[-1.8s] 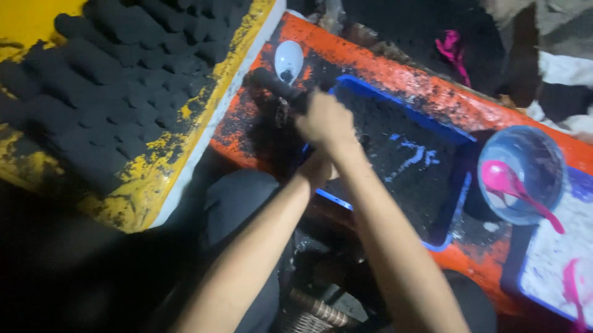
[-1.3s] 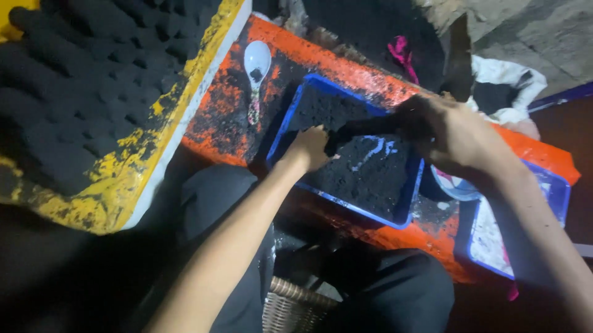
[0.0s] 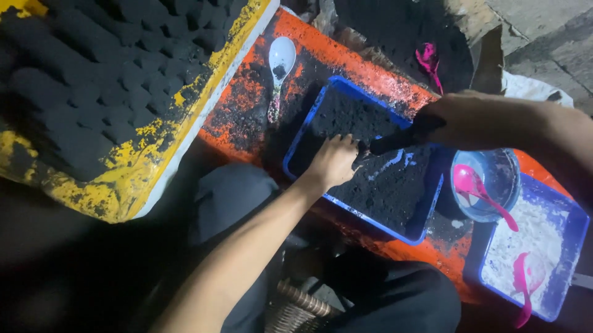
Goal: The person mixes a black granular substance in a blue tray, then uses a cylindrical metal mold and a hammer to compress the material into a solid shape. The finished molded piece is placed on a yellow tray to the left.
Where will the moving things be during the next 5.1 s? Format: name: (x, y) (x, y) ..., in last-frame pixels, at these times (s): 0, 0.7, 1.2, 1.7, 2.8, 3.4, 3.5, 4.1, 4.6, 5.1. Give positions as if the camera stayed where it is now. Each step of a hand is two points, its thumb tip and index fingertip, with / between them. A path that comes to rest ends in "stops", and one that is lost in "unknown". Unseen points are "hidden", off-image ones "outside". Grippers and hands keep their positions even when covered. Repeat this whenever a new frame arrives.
cylindrical metal mold tube: (362, 152) (353, 150) (352, 150) (352, 149) (357, 148) (398, 155) (406, 152) (390, 147) (383, 146) (379, 158)
black tamping rod: (406, 136) (375, 137) (374, 137) (376, 134) (381, 126) (436, 192) (432, 199) (386, 193) (385, 193) (376, 205)
left hand: (357, 161)/(354, 151) (347, 157)/(345, 155) (350, 162)/(347, 157) (352, 159)/(346, 156) (355, 157)/(353, 143) (355, 138)/(359, 111) (374, 139)/(367, 112) (404, 125)/(382, 117) (383, 124)/(354, 115) (397, 149)/(387, 153)
right hand: (422, 136)/(434, 148) (398, 134)/(389, 137) (390, 146)/(375, 133) (394, 138)/(390, 134) (388, 113)/(404, 101) (460, 195)/(457, 201) (451, 208)/(443, 214) (391, 212)/(394, 211) (388, 200)/(398, 205) (363, 223)/(367, 220)

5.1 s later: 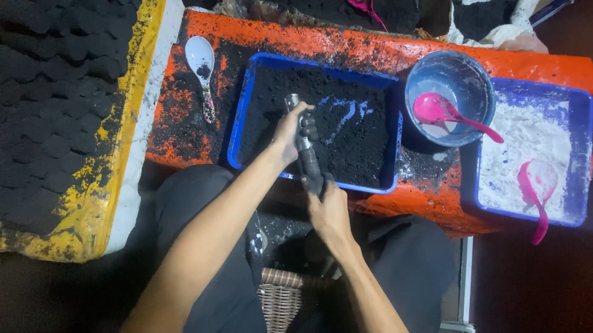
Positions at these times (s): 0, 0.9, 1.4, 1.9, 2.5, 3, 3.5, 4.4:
cylindrical metal mold tube: (298, 121) (295, 116) (307, 127) (357, 117) (363, 114) stops
black tamping rod: (312, 169) (308, 162) (318, 161) (360, 157) (367, 152) hidden hidden hidden
black molded cylinder briquette: hidden (289, 87) (299, 92) (300, 90) (299, 88) (195, 83) (80, 143) outside
left hand: (316, 105)/(308, 114) (313, 106)/(302, 111) (325, 116)/(319, 125) (308, 100)/(284, 74) (308, 92)/(292, 77) (226, 87)/(218, 71) unknown
right hand: (302, 192)/(312, 187) (300, 159)/(313, 161) (306, 154)/(315, 147) (341, 141)/(347, 143) (349, 136)/(352, 141) (347, 134)/(348, 137) (353, 136)/(354, 139) (357, 132)/(360, 136)

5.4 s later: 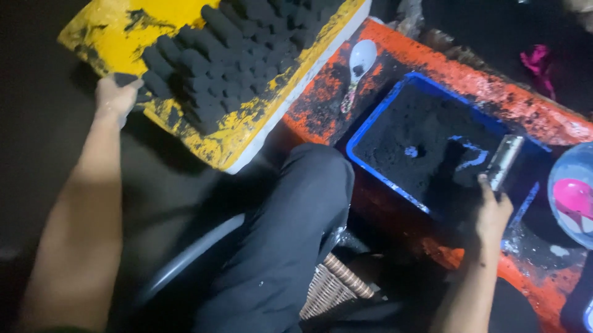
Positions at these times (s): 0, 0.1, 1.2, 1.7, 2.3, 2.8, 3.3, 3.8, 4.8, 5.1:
cylindrical metal mold tube: (502, 162) (504, 162) (431, 109) (441, 120) (437, 142) (440, 120) (424, 116) (448, 133) (478, 150) (464, 179)
black tamping rod: hidden hidden (433, 164) (437, 171) (478, 188) (483, 180) (456, 169) (489, 192) (564, 201) (566, 212)
left hand: (140, 81)/(125, 73) (139, 79)/(126, 72) (470, 87)/(441, 79) (472, 93)/(437, 87) (462, 113)/(424, 110) (465, 96)/(451, 105) (452, 88)/(436, 90) (479, 110)/(455, 120) (487, 148)/(482, 135) (483, 163)/(451, 181)
right hand: (484, 177)/(482, 182) (483, 177)/(481, 182) (425, 185)/(418, 178) (433, 185)/(422, 181) (465, 211)/(475, 199) (494, 190)/(472, 196) (444, 198)/(448, 189) (468, 220)/(470, 202) outside outside

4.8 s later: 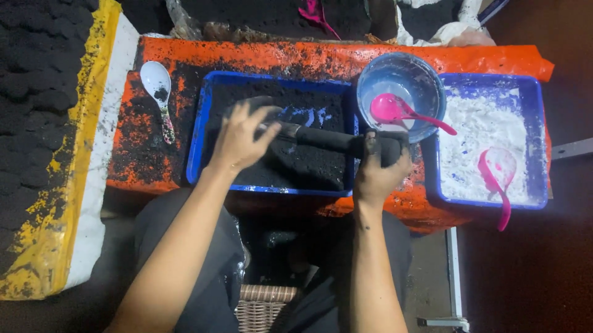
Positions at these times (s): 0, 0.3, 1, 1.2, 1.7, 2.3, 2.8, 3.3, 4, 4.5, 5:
cylindrical metal mold tube: (276, 129) (286, 157) (219, 115) (208, 116) (207, 109) (207, 106) (208, 98) (213, 100) (212, 102) (219, 104) (278, 121)
black tamping rod: (343, 142) (341, 156) (335, 122) (320, 120) (296, 109) stops
left hand: (278, 125)/(274, 113) (289, 136)/(280, 164) (204, 79)/(201, 90) (214, 83)/(207, 95) (207, 84)/(216, 95) (211, 78)/(217, 89) (211, 71)/(220, 80) (216, 75)/(224, 87) (216, 70)/(217, 80) (236, 86)/(228, 80) (289, 129)/(279, 110)
right hand: (362, 131)/(368, 138) (362, 133)/(369, 143) (342, 130)/(365, 122) (325, 149)/(341, 123) (293, 179)/(296, 147) (250, 167)/(242, 115) (271, 128)/(275, 120) (290, 126)/(294, 112) (253, 149)/(247, 120) (271, 100)/(274, 105) (305, 56)/(294, 66)

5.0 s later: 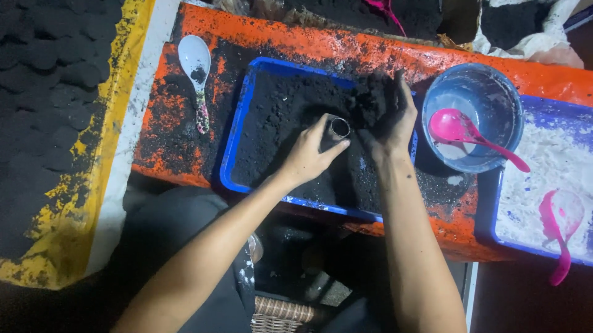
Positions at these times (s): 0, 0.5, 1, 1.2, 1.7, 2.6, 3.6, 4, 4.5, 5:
cylindrical metal mold tube: (336, 132) (336, 132) (331, 129) (334, 130) (322, 127) (321, 126) (333, 129) (320, 132) stops
left hand: (348, 144)/(339, 119) (342, 143)/(338, 118) (338, 143)/(338, 128) (338, 146)/(334, 130) (328, 145)/(327, 127) (328, 143)/(326, 124) (333, 145)/(331, 141) (327, 151)/(323, 131) (327, 151)/(327, 132) (322, 154)/(322, 135)
right hand: (398, 67)/(377, 75) (396, 61)/(373, 78) (382, 68)/(350, 91) (353, 109)/(349, 109) (312, 204)/(313, 172) (304, 189)/(313, 188) (375, 82)/(362, 81) (333, 143)/(334, 101) (340, 180)/(336, 162) (351, 114)/(356, 96)

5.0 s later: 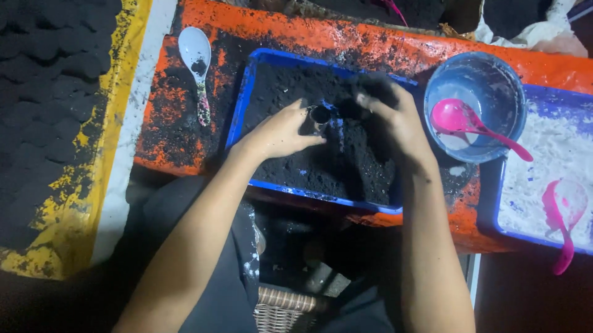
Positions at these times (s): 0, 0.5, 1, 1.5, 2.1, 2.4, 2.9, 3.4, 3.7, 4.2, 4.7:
left hand: (322, 142)/(321, 124) (321, 138)/(314, 130) (318, 138)/(314, 132) (320, 135)/(314, 130) (322, 138)/(316, 133) (326, 139)/(324, 130) (318, 139)/(312, 133) (318, 139)/(312, 132) (315, 143)/(310, 134) (322, 143)/(319, 130) (318, 141)/(306, 144)
right hand: (350, 101)/(355, 84) (358, 141)/(360, 130) (307, 183)/(329, 153) (353, 163)/(359, 152) (341, 79)/(346, 75) (347, 123)/(355, 111) (300, 191)/(307, 156) (274, 173)/(277, 169) (293, 168)/(291, 171) (351, 110)/(348, 117) (357, 76)/(344, 93)

